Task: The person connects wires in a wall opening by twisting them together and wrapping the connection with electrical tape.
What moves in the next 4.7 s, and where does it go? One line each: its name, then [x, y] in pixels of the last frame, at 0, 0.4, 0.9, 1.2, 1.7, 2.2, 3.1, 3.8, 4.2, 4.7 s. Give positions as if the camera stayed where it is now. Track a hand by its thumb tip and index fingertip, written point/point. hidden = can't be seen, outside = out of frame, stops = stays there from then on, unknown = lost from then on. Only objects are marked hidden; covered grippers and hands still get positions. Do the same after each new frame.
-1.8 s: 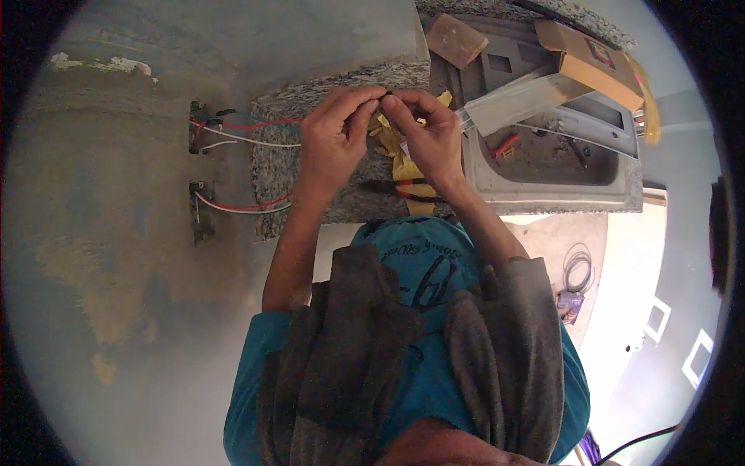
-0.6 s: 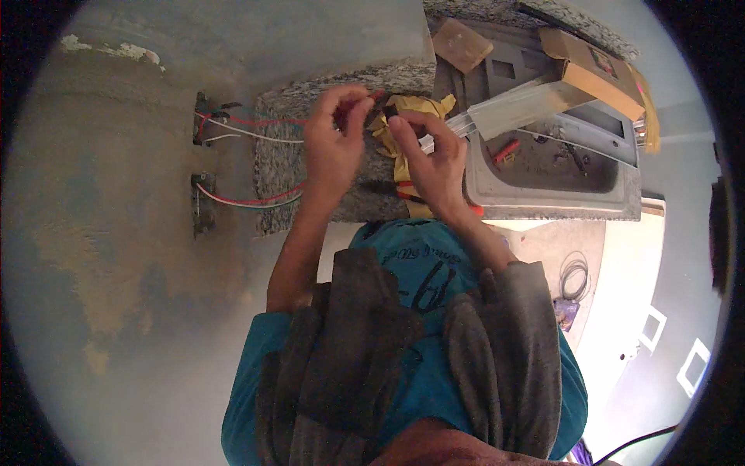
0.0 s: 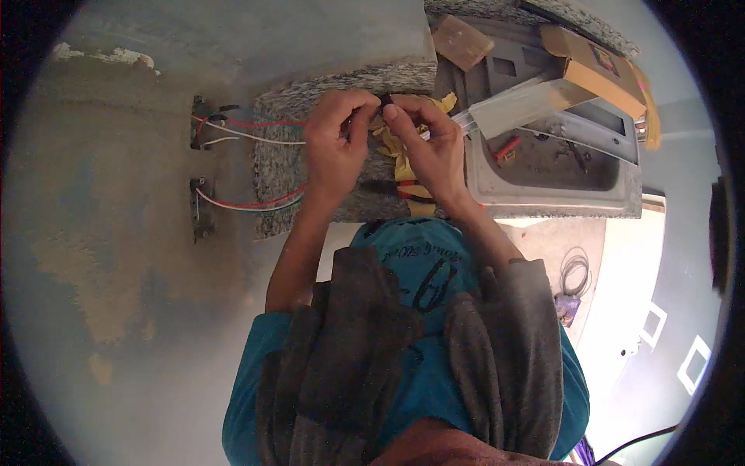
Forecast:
black electrical tape roll: [388, 103] [391, 100] [385, 114] [382, 87] [358, 74] [385, 104] [383, 80] hidden hidden [347, 128]
red wire: [279, 123] [282, 122] [279, 126] [273, 128] [272, 130] [272, 123] [270, 119] [227, 122] [228, 143] [299, 108]
left hand: [370, 109]/[371, 101] [373, 104]/[381, 93] [367, 114]/[372, 108] [368, 118]/[373, 109] [376, 119]/[361, 108] [372, 102]/[371, 89] [374, 66]/[367, 65] [340, 59]/[339, 60] [311, 44]/[305, 49] [303, 63]/[301, 81]
right hand: [389, 113]/[392, 108] [394, 110]/[393, 107] [389, 119]/[390, 108] [389, 113]/[381, 94] [389, 102]/[365, 87] [389, 122]/[401, 92] [377, 75]/[376, 65] [363, 68]/[371, 68] [377, 117]/[379, 117] [337, 137]/[338, 124]

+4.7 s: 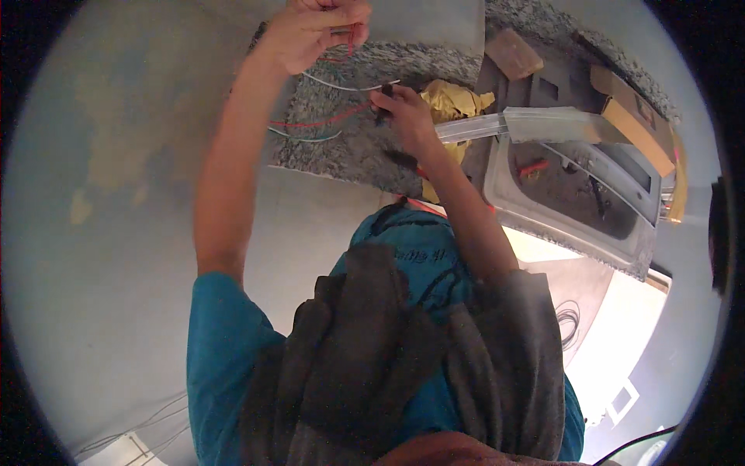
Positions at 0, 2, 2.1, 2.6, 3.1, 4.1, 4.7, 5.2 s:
black electrical tape roll: [388, 92] [383, 93] [382, 93] [384, 95] [389, 108] [347, 107] [395, 97] hidden
red wire: [350, 38] [336, 63] stops
red wire: [312, 123] [284, 137] [284, 137] [288, 137] [291, 136] [290, 141] [295, 130] [293, 116]
left hand: [365, 6]/[359, 19] [360, 107]/[355, 81] [360, 108]/[358, 86] [364, 112]/[369, 91] [378, 114]/[377, 107] [363, 112]/[339, 103] [386, 91]/[383, 86] [373, 36]/[370, 40]
right hand: [376, 95]/[381, 89] [391, 109]/[380, 46] [389, 108]/[377, 47] [389, 108]/[372, 53] [390, 120]/[379, 96] [392, 113]/[362, 101] [391, 105]/[386, 76] [389, 49]/[382, 39]

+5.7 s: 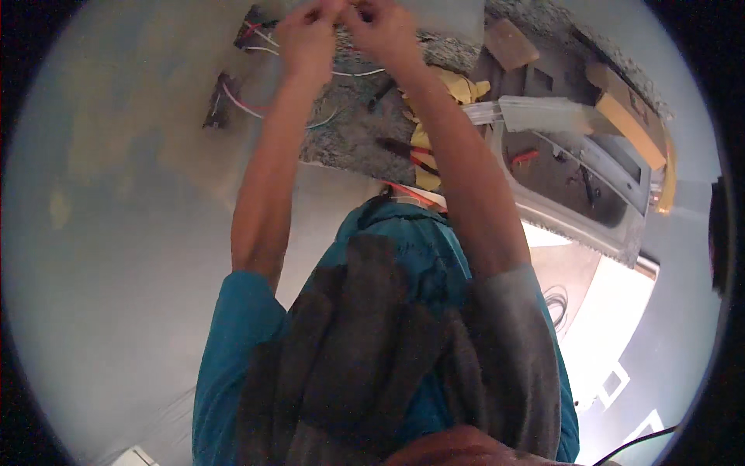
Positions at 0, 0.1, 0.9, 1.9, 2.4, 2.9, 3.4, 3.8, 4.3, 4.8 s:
black electrical tape roll: hidden hidden hidden hidden hidden hidden [420, 97] [424, 91] [429, 82] [428, 68]
red wire: [247, 105] [243, 105] [297, 75] [295, 60] [323, 48] [312, 55] [296, 65] [276, 80] [259, 89] [259, 89]
white wire: [338, 73] [338, 73] [338, 73] [338, 73] [338, 73] [338, 73] [338, 73] [338, 73] [329, 65] [323, 61]
left hand: [339, 2]/[338, 9] [330, 5]/[331, 9] [308, 29]/[309, 30] outside/[324, 11] [355, 13]/[347, 18] [307, 27]/[315, 24] [331, 29]/[332, 25] [370, 127]/[359, 81] [355, 120]/[351, 110] [362, 106]/[359, 92]
right hand: [348, 4]/[357, 3] [343, 7]/[353, 8] [441, 113]/[442, 109] [434, 158]/[440, 152] [427, 192]/[435, 191] [424, 153]/[428, 147] [425, 85]/[416, 89] [400, 73]/[397, 70] [411, 92]/[423, 72] [408, 78]/[424, 53]

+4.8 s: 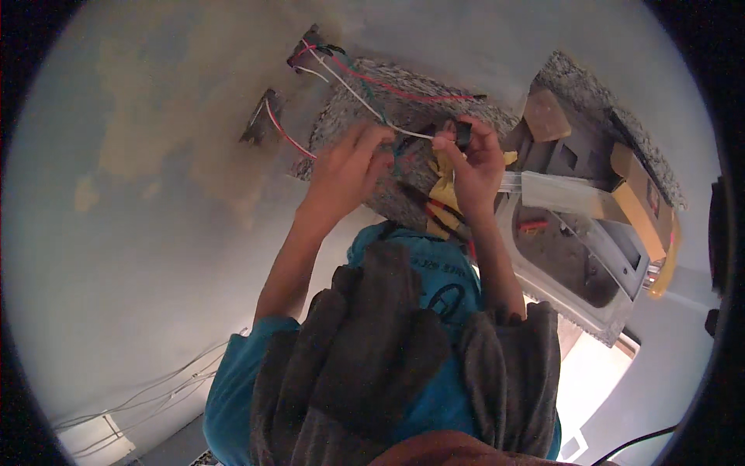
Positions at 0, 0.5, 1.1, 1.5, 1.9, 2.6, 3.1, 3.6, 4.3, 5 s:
black electrical tape roll: [461, 135] [448, 160] [480, 96] [460, 125] [443, 128] [439, 125] [437, 125] [424, 99] [399, 87] [437, 117]
white wire: [363, 103] [349, 95] [340, 90] [345, 97] [341, 99] [338, 102] [343, 100] [343, 100] [333, 105] [337, 93]
left hand: [390, 160]/[390, 145] [426, 118]/[423, 106] [434, 109]/[444, 98] [431, 114]/[437, 102] [423, 118]/[428, 103] [419, 119]/[432, 109] [424, 125]/[431, 117] [416, 125]/[420, 118] [408, 121]/[395, 103] [426, 110]/[429, 101]
right hand: [440, 142]/[460, 119] [424, 164]/[445, 141] [460, 111]/[478, 81] [461, 146]/[475, 106] [442, 148]/[481, 95] [435, 142]/[453, 100] [435, 138]/[439, 117] [429, 131]/[426, 108] [437, 120]/[412, 103] [426, 124]/[438, 97]

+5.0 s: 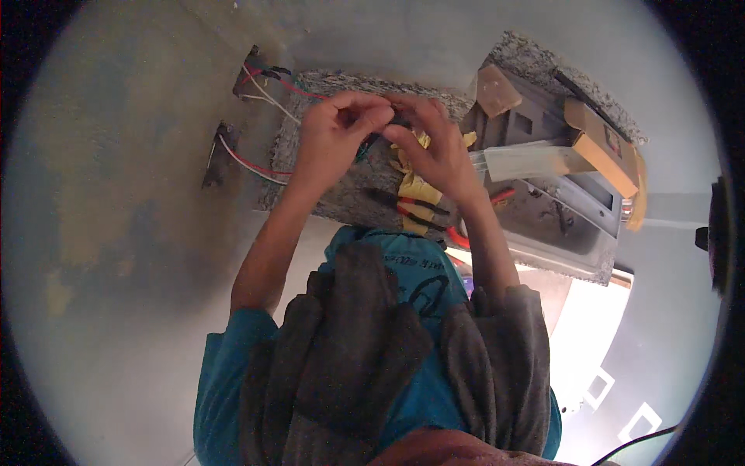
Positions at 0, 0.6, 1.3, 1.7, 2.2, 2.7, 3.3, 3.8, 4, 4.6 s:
black electrical tape roll: [399, 120] [352, 94] [317, 76] [356, 62] [403, 140] [368, 142] [414, 145] [401, 154] [405, 158] [404, 175]
white wire: [292, 116] [257, 97] [275, 131] [275, 147] [261, 162] [266, 145] [328, 122] stops
green wire: [268, 178] [268, 178] [268, 178] [268, 178] [268, 178] [268, 178] [268, 178] [268, 178] [268, 178] [287, 203]
left hand: [387, 115]/[388, 105] [332, 94]/[326, 89] [279, 70]/[278, 76] [290, 99]/[282, 98] [215, 153]/[192, 150] [259, 174]/[251, 170] [358, 143]/[353, 120] [370, 185]/[363, 165] [366, 174]/[359, 154] [358, 211]/[363, 198]
right hand: [391, 130]/[395, 99] [346, 113]/[339, 83] [293, 80]/[300, 66] [338, 55]/[339, 53] [385, 137]/[386, 129] [352, 147]/[353, 136] [406, 144]/[405, 139] [399, 159]/[400, 150] [403, 163]/[404, 155] [401, 178]/[403, 169]

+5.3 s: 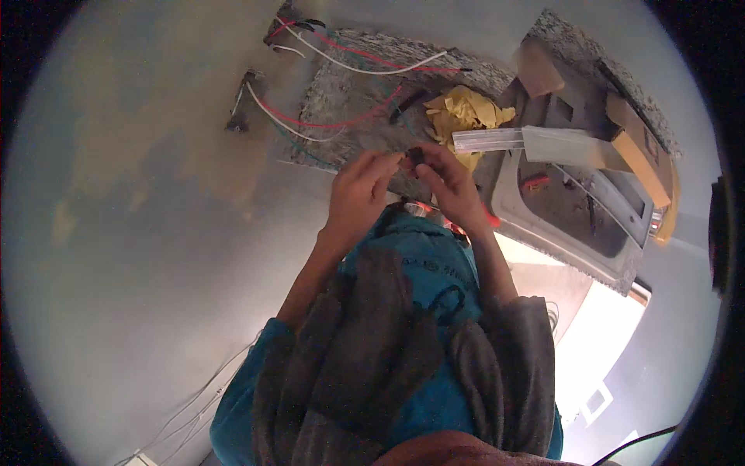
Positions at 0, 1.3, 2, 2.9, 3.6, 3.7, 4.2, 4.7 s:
black electrical tape roll: [416, 156] [411, 161] [407, 165] [396, 143] [403, 170] [403, 166] [416, 128] [431, 83]
green wire: [312, 155] [316, 157] [318, 155] [312, 148] [309, 148] [307, 148] [311, 144] [293, 134]
left hand: [392, 171]/[400, 155] [391, 164]/[402, 152] [393, 163]/[400, 153] [393, 170]/[390, 162] [390, 169]/[394, 158] [391, 168]/[393, 158] [406, 154]/[407, 149] [407, 71]/[401, 72]
right hand: [422, 170]/[419, 148] [418, 170]/[424, 129] [410, 171]/[410, 151] [412, 165]/[396, 145] [404, 177]/[408, 150] [401, 176]/[405, 150] [414, 164]/[412, 144] [406, 80]/[412, 71]

